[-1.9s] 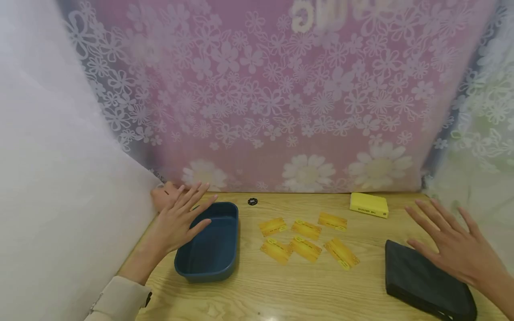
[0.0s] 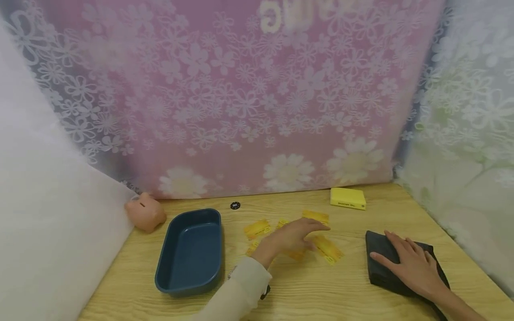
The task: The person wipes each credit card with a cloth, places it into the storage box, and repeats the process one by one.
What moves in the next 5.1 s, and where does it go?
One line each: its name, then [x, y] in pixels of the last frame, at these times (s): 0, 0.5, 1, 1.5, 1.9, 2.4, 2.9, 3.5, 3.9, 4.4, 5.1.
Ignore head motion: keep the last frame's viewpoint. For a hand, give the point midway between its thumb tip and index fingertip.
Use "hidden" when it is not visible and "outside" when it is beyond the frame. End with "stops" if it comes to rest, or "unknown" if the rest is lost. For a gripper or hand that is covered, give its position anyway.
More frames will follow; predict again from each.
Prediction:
dark gray folded cloth: [400, 265] [400, 265] [400, 265] [402, 263] [398, 265] [393, 271] [388, 268] [364, 237] [337, 225] [299, 231] [283, 233]
yellow credit card: [328, 249] [328, 249] [328, 249] [327, 247] [329, 242] [328, 233] [316, 223] [297, 214] [291, 209] [291, 204] [289, 204]
left hand: [328, 238] [331, 242] [329, 245] [328, 244] [333, 238] [330, 228] [313, 220] [293, 213] [287, 209] [285, 208] [282, 208]
right hand: [385, 239] [382, 243] [381, 245] [380, 246] [375, 249] [374, 256] [374, 254] [359, 220] [332, 209] [294, 213] [283, 217]

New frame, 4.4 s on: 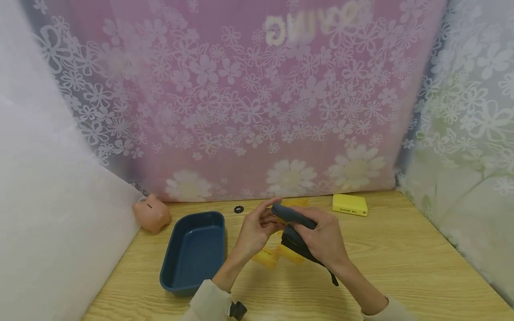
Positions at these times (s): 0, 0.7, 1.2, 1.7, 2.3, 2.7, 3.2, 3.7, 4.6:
dark gray folded cloth: [299, 232] [284, 234] [303, 224] [332, 218] [299, 221] [279, 228] [296, 221] [317, 216] [284, 228]
yellow credit card: [292, 207] [290, 207] [282, 215] [280, 212] [282, 210] [287, 204] [278, 208] [281, 207] [288, 206]
left hand: [287, 212] [284, 212] [284, 215] [274, 211] [282, 209] [279, 206] [278, 207] [276, 207] [279, 210]
right hand: [295, 216] [284, 220] [304, 210] [335, 201] [300, 206] [281, 215] [298, 208] [321, 202] [285, 215]

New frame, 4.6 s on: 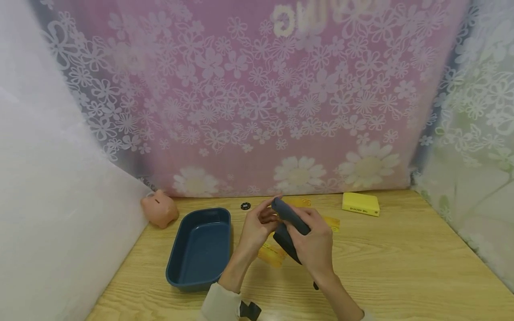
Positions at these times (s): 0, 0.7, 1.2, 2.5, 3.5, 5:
dark gray folded cloth: [290, 228] [280, 231] [288, 228] [323, 215] [323, 213] [279, 233]
yellow credit card: [296, 205] [291, 206] [288, 207] [281, 210] [284, 216] [290, 206]
left hand: [286, 208] [281, 209] [281, 208] [275, 207] [279, 213] [279, 210]
right hand: [292, 215] [283, 217] [290, 215] [325, 199] [327, 197] [281, 219]

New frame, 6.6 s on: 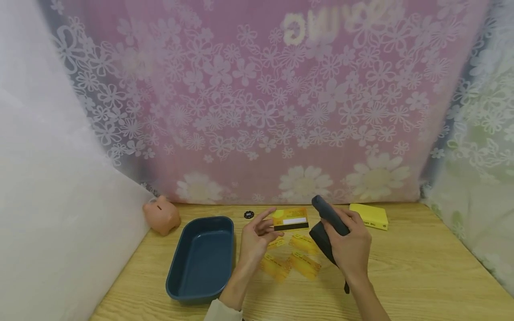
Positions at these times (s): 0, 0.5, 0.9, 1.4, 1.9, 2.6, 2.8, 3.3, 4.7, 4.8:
dark gray folded cloth: [328, 228] [295, 241] [282, 248] [289, 244] [313, 233] [311, 233] [297, 239] [284, 248] [328, 228] [329, 228]
right hand: [329, 213] [297, 227] [284, 234] [291, 231] [315, 217] [312, 218] [298, 225] [286, 233] [330, 212] [331, 212]

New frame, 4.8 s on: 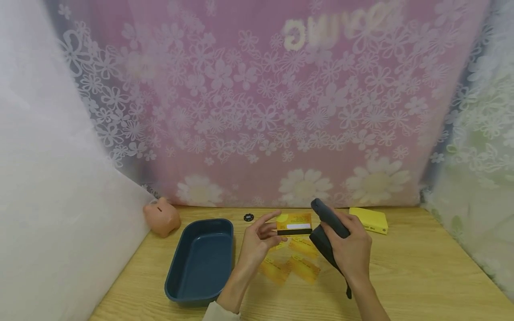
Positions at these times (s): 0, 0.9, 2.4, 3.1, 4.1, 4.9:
dark gray folded cloth: [328, 231] [350, 246] [365, 254] [368, 254] [367, 257] [371, 260]
yellow credit card: [294, 224] [238, 225] [218, 246] [216, 248] stops
left hand: [287, 224] [233, 225] [213, 239] [212, 228] [256, 230] [280, 257]
right hand: [331, 215] [349, 228] [364, 236] [364, 235] [364, 238] [367, 241]

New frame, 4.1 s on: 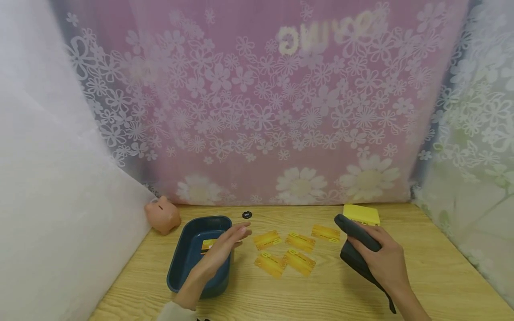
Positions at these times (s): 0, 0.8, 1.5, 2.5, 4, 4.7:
dark gray folded cloth: [358, 248] [362, 250] [359, 251] [356, 251] [330, 250] [284, 257]
yellow credit card: [271, 264] [271, 264] [271, 269] [271, 273] [284, 246] [296, 229]
left hand: [254, 224] [277, 251] [269, 266] [268, 274] [279, 243] [288, 231]
right hand: [356, 230] [358, 233] [355, 233] [353, 233] [327, 232] [283, 243]

